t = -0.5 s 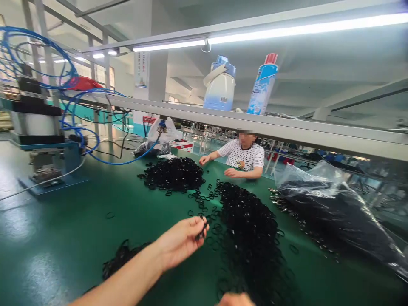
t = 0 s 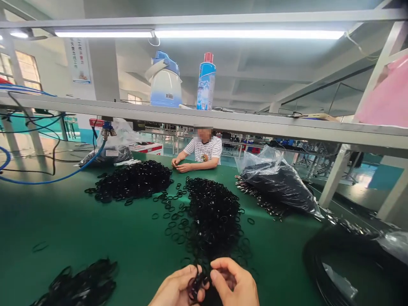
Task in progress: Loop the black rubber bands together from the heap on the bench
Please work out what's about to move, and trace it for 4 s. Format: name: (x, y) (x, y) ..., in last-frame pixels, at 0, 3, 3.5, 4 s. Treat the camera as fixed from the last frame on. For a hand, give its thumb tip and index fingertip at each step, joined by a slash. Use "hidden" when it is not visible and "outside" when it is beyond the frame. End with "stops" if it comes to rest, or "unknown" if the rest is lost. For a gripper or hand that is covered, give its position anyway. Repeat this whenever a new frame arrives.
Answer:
small bunch of black rubber bands: (198, 283) (193, 293) (202, 282) (178, 289)
left hand: (204, 266)/(202, 273) (199, 256)/(209, 274) (202, 269)/(196, 286) (193, 257)/(190, 275)

